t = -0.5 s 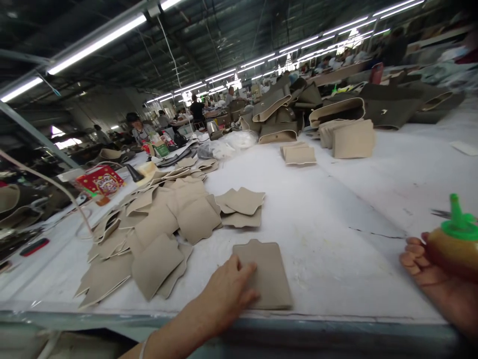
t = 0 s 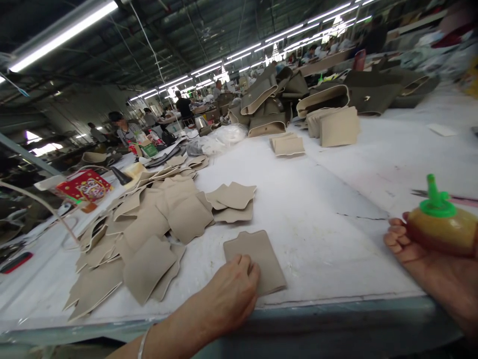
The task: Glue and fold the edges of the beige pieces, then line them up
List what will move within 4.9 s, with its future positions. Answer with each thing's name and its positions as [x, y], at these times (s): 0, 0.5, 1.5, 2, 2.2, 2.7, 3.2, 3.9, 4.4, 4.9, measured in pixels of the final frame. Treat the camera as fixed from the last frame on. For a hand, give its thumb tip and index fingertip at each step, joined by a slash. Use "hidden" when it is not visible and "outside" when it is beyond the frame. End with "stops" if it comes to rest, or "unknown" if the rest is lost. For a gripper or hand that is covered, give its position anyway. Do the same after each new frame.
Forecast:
amber glue bottle with green nozzle: hidden [423, 226] [299, 230] [302, 230] [303, 228] [308, 235] [310, 239] [309, 255] [308, 252] [311, 232]
beige leather piece: [255, 262] [248, 253] [240, 248] stops
left hand: [251, 295]/[256, 283] [248, 261]/[255, 260] [255, 240]/[267, 232] [257, 243]/[266, 238] stops

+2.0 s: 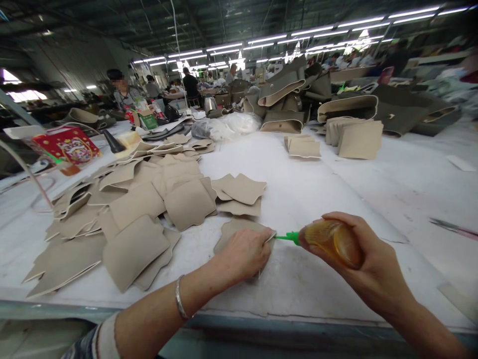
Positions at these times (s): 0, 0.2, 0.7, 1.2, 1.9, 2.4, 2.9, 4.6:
amber glue bottle with green nozzle: [329, 241] [329, 238] [332, 247] [332, 252] [330, 270] [328, 265] [333, 244] [336, 247]
right hand: [312, 246]/[323, 221] [316, 241]/[328, 218] [321, 248]/[328, 226] [322, 258]/[328, 234] [322, 271]/[326, 246] [321, 265]/[325, 241] [322, 249]/[331, 229] [328, 249]/[337, 228]

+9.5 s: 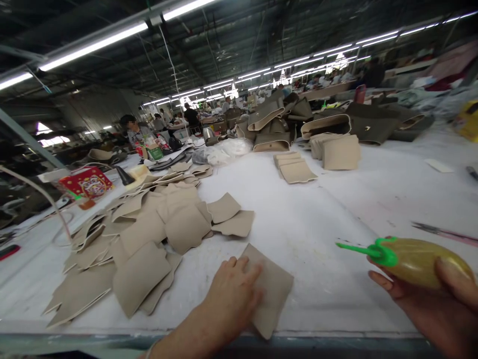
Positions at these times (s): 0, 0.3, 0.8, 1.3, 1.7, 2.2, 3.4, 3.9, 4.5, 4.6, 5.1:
amber glue bottle with green nozzle: [418, 263] [379, 272] [356, 274] [342, 270] [315, 264] [314, 263] [312, 288] [309, 296] [312, 300] [314, 294] [317, 278]
beige leather piece: [263, 287] [245, 272] [238, 269] [235, 264] [234, 264] [234, 264] [236, 269] stops
left hand: [257, 298]/[265, 274] [252, 309]/[269, 293] [255, 284]/[255, 272] [251, 269]/[259, 266] [251, 269]/[267, 257] [252, 270]/[267, 260] [253, 278]/[263, 260] stops
right hand: [422, 257]/[404, 244] [382, 269]/[369, 249] [351, 272]/[351, 249] [334, 266]/[339, 247] [305, 266]/[311, 241] [305, 268]/[312, 244] [305, 282]/[308, 260] [302, 289]/[306, 268] [306, 294]/[309, 271] [306, 294]/[310, 270] [309, 281]/[314, 258]

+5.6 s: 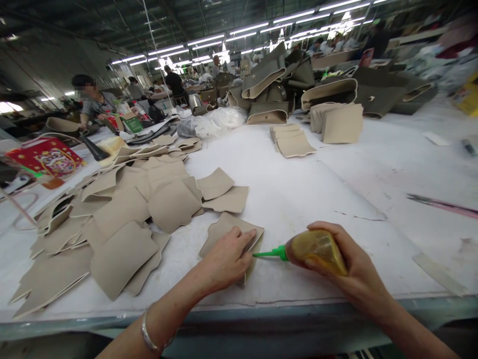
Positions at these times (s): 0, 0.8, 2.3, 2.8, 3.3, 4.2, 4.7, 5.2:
amber glue bottle with green nozzle: [314, 251] [322, 240] hidden hidden [385, 247] [352, 250] [321, 245] [323, 249]
beige leather piece: [232, 245] [232, 244] [299, 147] stops
beige leather piece: [229, 200] [229, 200] [229, 200] [228, 201] [239, 250] [231, 244] stops
left hand: [247, 251]/[258, 233] [248, 251]/[258, 233] [303, 142]/[302, 145] [284, 191]/[276, 180] [232, 285]/[254, 262] [246, 250]/[257, 239] [250, 249]/[260, 240] [253, 251]/[262, 240]
right hand: [308, 251]/[312, 228] [313, 241]/[320, 222] unknown

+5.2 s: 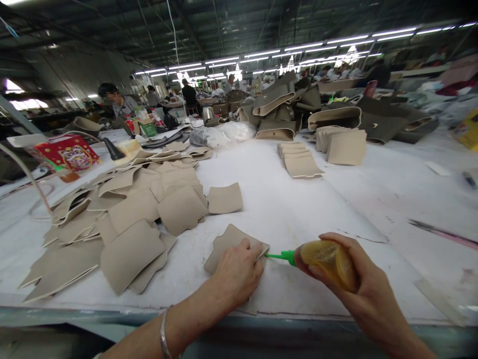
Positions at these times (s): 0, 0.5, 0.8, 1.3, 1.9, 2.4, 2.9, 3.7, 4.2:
amber glue bottle with green nozzle: [325, 262] [325, 258] [325, 257] [324, 272] [320, 293] [325, 283] [324, 268] [323, 280] [326, 261]
right hand: [313, 261]/[322, 240] [314, 259]/[324, 238] [315, 259]/[322, 239] [315, 269]/[318, 248] [314, 289]/[314, 262] [315, 283]/[318, 257] [315, 273]/[321, 250] [315, 281]/[319, 257] [319, 262]/[329, 243]

